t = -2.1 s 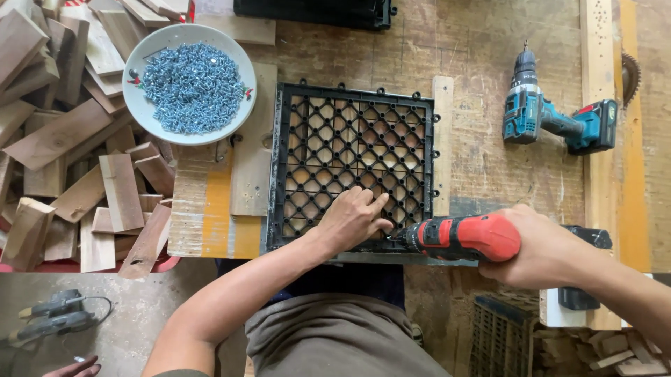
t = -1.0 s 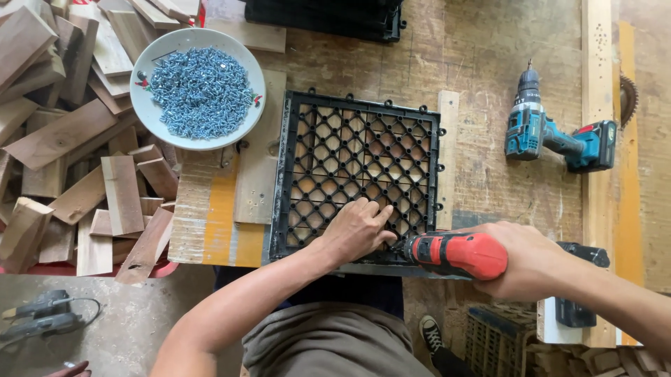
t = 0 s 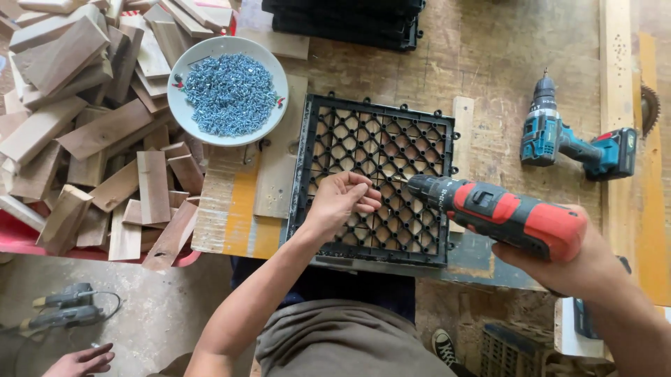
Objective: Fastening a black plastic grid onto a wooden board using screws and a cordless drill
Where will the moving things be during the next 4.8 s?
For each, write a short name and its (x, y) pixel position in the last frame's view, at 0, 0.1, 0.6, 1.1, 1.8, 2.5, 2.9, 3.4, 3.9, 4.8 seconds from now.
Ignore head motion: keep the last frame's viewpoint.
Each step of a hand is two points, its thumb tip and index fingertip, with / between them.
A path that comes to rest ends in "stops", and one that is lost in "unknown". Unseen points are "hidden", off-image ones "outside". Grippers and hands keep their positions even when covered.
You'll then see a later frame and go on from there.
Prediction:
red and black cordless drill: (503, 217) (497, 219) (475, 223) (469, 227) (486, 246) (447, 253) (445, 257) (445, 205) (386, 179) (379, 183)
small silver screw: hidden (379, 184) (370, 192) (369, 198) (388, 230) hidden hidden hidden hidden hidden
small silver screw: hidden hidden hidden hidden hidden hidden hidden (328, 175) (283, 186) (284, 192)
left hand: (367, 182)/(373, 185) (364, 174)/(372, 186) (366, 194)/(368, 196) (363, 194)/(370, 195) (363, 214)/(369, 187) (365, 211)/(362, 211) (355, 208)/(365, 204) (321, 175)/(326, 175) (275, 183)/(286, 183) (278, 189)/(288, 195)
right hand: (497, 251)/(503, 233) (486, 254)/(490, 238) (466, 260)/(471, 248) (464, 262)/(470, 256) (494, 283)/(495, 270) (467, 273)/(429, 247) (466, 267)/(426, 243) (454, 237)/(471, 231) (397, 213)/(395, 205) (392, 211)/(385, 203)

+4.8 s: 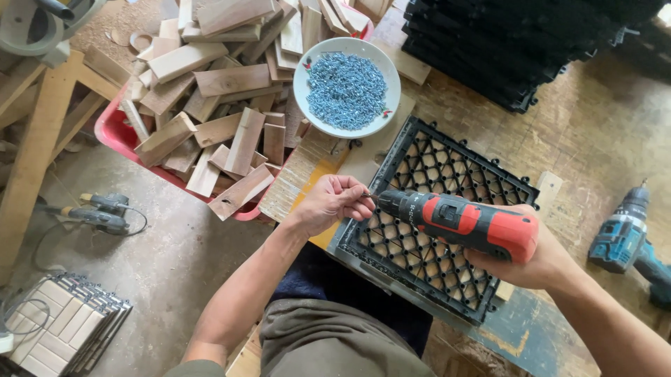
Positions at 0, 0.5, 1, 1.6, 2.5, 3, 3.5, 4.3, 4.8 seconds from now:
red and black cordless drill: (468, 222) (484, 255) (451, 244) (440, 244) (451, 242) (461, 232) (479, 221) (471, 230) (475, 232)
small silver screw: (367, 194) (387, 230) (367, 233) hidden hidden hidden hidden hidden hidden
left hand: (364, 189)/(368, 197) (392, 224)/(395, 235) (362, 229)/(373, 211) (362, 227)/(374, 208) (360, 229)/(373, 208) (328, 96)/(328, 96) (353, 119)/(360, 118) (364, 166)/(371, 174) (372, 170)/(378, 178)
right hand: (471, 252)/(466, 243) (494, 286)/(500, 282) (469, 272)/(470, 267) (461, 273)/(467, 264) (471, 257)/(424, 224) (470, 261)/(472, 251) (478, 251)/(483, 245) (461, 258)/(469, 247) (469, 258)/(471, 242)

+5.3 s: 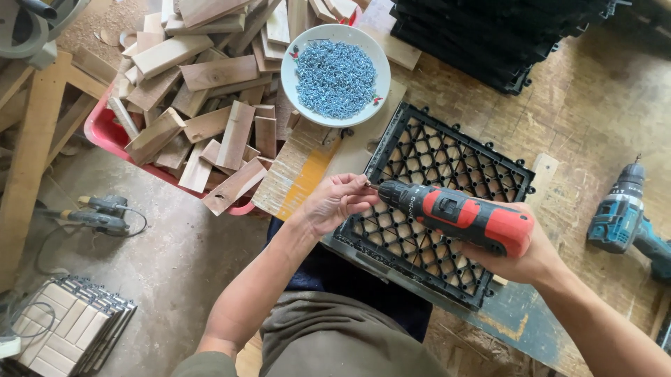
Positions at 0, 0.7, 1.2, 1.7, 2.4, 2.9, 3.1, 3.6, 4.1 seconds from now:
red and black cordless drill: (467, 217) (448, 199) (447, 188) (467, 202) (473, 210) (471, 210) (471, 210) (471, 216) (458, 198)
small silver screw: (368, 184) (369, 199) hidden hidden hidden hidden hidden hidden hidden
left hand: (368, 181)/(368, 185) (362, 206)/(359, 206) (364, 208)/(359, 207) (372, 204)/(373, 205) (370, 189)/(373, 187) (368, 186)/(372, 186) (366, 185)/(371, 187) (374, 190)/(378, 195) (364, 199)/(361, 195)
right hand: (458, 246)/(460, 232) (469, 231)/(463, 222) (465, 217)/(451, 204) (483, 233)/(484, 226) (477, 247)/(470, 233) (471, 246)/(459, 226) (472, 246)/(465, 230) (474, 250)/(473, 240) (473, 231)/(467, 219)

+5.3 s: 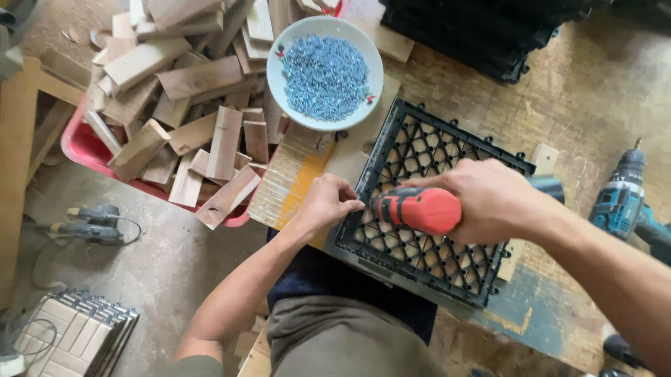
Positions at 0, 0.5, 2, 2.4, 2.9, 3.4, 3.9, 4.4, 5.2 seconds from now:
red and black cordless drill: (421, 209) (473, 173) (459, 210) (445, 222) (428, 237) (495, 200) (461, 184) (444, 171) (440, 180)
small silver screw: hidden hidden (376, 157) (372, 159) (370, 164) (387, 177) hidden hidden hidden
left hand: (361, 208)/(358, 201) (321, 99)/(323, 102) (369, 145)/(375, 155) (368, 142)/(370, 153) (372, 149)/(371, 158) (374, 185)/(368, 182) (374, 184)/(370, 184) (370, 185)/(370, 183) (367, 182)/(367, 178)
right hand: (463, 222)/(407, 187) (454, 207)/(470, 187) (447, 235)/(455, 216) (450, 231)/(440, 190) (441, 235)/(426, 200) (503, 234)/(504, 220) (482, 213)/(473, 201) (456, 201)/(462, 188) (477, 200)/(440, 174)

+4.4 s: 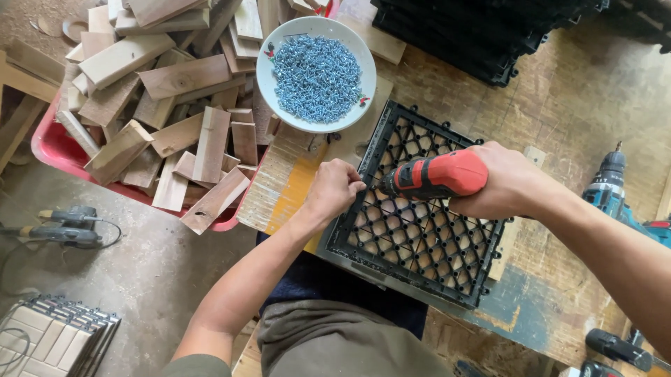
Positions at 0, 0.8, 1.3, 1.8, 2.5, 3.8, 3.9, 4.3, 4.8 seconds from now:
red and black cordless drill: (440, 176) (436, 185) (526, 205) (489, 232) (484, 237) (466, 151) (459, 148) (425, 142) (439, 155)
left hand: (363, 186)/(363, 184) (361, 183)/(360, 178) (311, 92)/(303, 93) (384, 170)/(379, 163) (385, 169)/(389, 170) (374, 178)/(370, 168) (374, 177)/(370, 169) (374, 178)/(370, 171) (374, 164)/(368, 161)
right hand: (452, 206)/(458, 193) (473, 205)/(436, 178) (494, 232)/(508, 213) (453, 258)/(472, 237) (450, 260)/(466, 241) (470, 191)/(473, 173) (469, 180)/(474, 170) (452, 169)/(457, 164) (471, 180)/(460, 159)

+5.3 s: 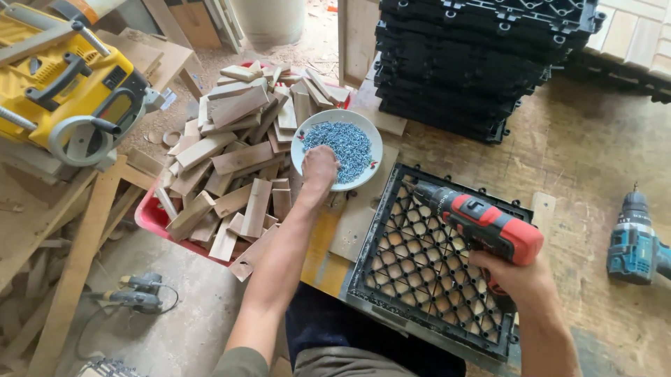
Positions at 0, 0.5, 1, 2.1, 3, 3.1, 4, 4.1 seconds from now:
red and black cordless drill: (486, 223) (477, 239) (464, 243) (504, 160) (480, 161) (480, 163) (473, 235) (474, 238)
left hand: (341, 165)/(333, 167) (345, 158)/(346, 156) (372, 200)/(375, 197) (405, 225)/(407, 223) (407, 225)/(406, 226) (407, 224)/(405, 225) (378, 203)/(389, 206) (381, 205)/(391, 208)
right hand: (473, 256)/(479, 243) (460, 267)/(467, 251) (445, 273)/(457, 264) (522, 193)/(514, 183) (494, 187)/(504, 181) (495, 190)/(504, 179) (471, 275)/(473, 253) (473, 273)/(474, 253)

